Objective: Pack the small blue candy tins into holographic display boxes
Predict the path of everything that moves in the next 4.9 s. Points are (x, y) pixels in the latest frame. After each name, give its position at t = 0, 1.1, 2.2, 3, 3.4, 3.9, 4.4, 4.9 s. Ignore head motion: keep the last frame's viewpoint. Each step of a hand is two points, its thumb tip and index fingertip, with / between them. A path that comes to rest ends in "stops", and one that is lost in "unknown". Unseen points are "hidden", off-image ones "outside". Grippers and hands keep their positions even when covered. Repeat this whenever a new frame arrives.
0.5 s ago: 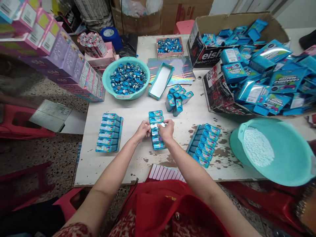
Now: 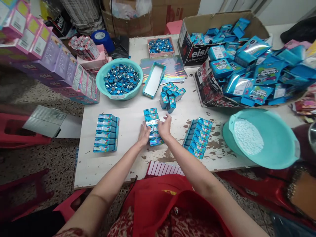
holographic sheet of white labels: (165, 169) (202, 180) (163, 183) (157, 166) (156, 167) (157, 167) (157, 167) (152, 167)
right hand: (159, 121)/(164, 115) (229, 188)/(224, 179) (182, 177)/(181, 176) (173, 160)/(169, 154) (171, 161)/(168, 153) (172, 161)/(168, 153) (171, 164)/(169, 162) (179, 155)/(180, 158)

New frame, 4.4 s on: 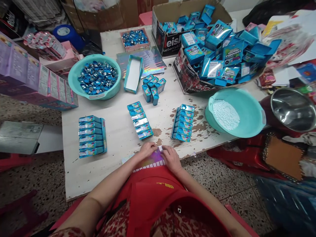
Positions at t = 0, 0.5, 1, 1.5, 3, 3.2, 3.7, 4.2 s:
left hand: (157, 147)/(157, 149) (161, 146)/(162, 140) (126, 116)/(128, 112) (128, 117)/(128, 115) (151, 148)/(153, 151) (152, 148)/(153, 151) (151, 148)/(153, 150) (157, 146)/(160, 143)
right hand: (162, 153)/(160, 153) (165, 142)/(167, 145) (135, 111)/(137, 112) (137, 111)/(141, 107) (160, 157)/(157, 154) (158, 153)/(157, 146) (160, 154)/(155, 150) (161, 147)/(162, 150)

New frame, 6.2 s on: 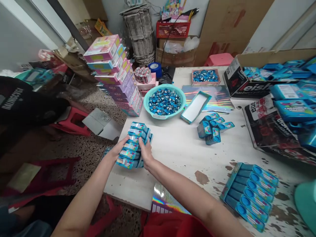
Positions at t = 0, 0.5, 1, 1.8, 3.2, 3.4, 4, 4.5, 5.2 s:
holographic sheet of white labels: (169, 203) (169, 203) (175, 201) (175, 200) (202, 215) (202, 215) (199, 214) (193, 211) outside
filled blue candy display box: (132, 145) (123, 136) (130, 134) stops
left hand: (130, 134)/(138, 138) (158, 141)/(154, 133) (176, 187)/(177, 180) (192, 193)/(191, 197) (234, 192)/(237, 191) (234, 197)/(231, 187) (187, 196)/(186, 198) (186, 190)/(186, 194) (246, 192)/(248, 191)

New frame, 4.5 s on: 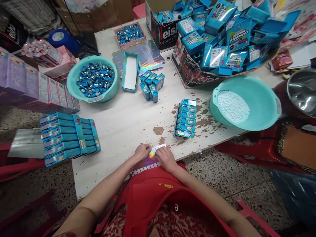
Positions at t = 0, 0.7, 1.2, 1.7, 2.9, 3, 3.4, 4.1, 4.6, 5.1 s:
holographic sheet of white labels: (148, 160) (171, 154) (171, 154) (156, 158) (158, 155) (158, 155) (158, 155) (149, 160) (147, 160) (151, 159)
left hand: (150, 149)/(151, 152) (179, 124)/(181, 123) (173, 129)/(177, 122) (148, 155)/(148, 155) (179, 122)/(179, 122) (181, 118)/(182, 117) (178, 118)/(177, 117) (145, 154)/(145, 155) (144, 152)/(145, 153) (170, 129)/(169, 133)
right hand: (156, 154)/(155, 155) (188, 126)/(188, 128) (190, 124)/(195, 124) (163, 148)/(160, 144) (187, 123)/(187, 125) (190, 119)/(190, 121) (189, 118)/(195, 117) (149, 152)/(146, 148) (149, 156)/(149, 157) (176, 127)/(176, 129)

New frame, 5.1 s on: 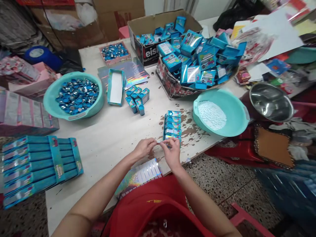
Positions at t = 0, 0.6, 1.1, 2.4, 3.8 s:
left hand: (158, 143)/(156, 148) (166, 125)/(166, 124) (134, 173)/(129, 174) (152, 149)/(151, 153) (128, 179)/(128, 178)
right hand: (163, 141)/(163, 143) (176, 124)/(181, 123) (158, 152)/(156, 150) (154, 145)/(156, 147) (137, 168)/(133, 166)

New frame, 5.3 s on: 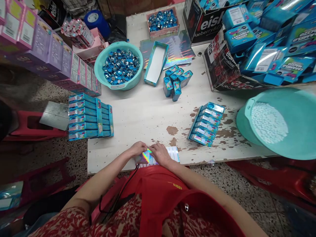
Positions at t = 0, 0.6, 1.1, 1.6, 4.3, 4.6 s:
filled blue candy display box: (207, 124) (207, 124) (207, 124) (207, 124) (111, 148) (104, 138)
left hand: (146, 151)/(145, 152) (147, 146)/(149, 147) (194, 122)/(190, 124) (207, 101)/(210, 98) (112, 141)/(107, 134) (153, 78)/(154, 76)
right hand: (150, 153)/(147, 149) (153, 151)/(153, 153) (199, 123)/(197, 124) (220, 104)/(217, 104) (120, 141)/(120, 135) (168, 109)/(168, 107)

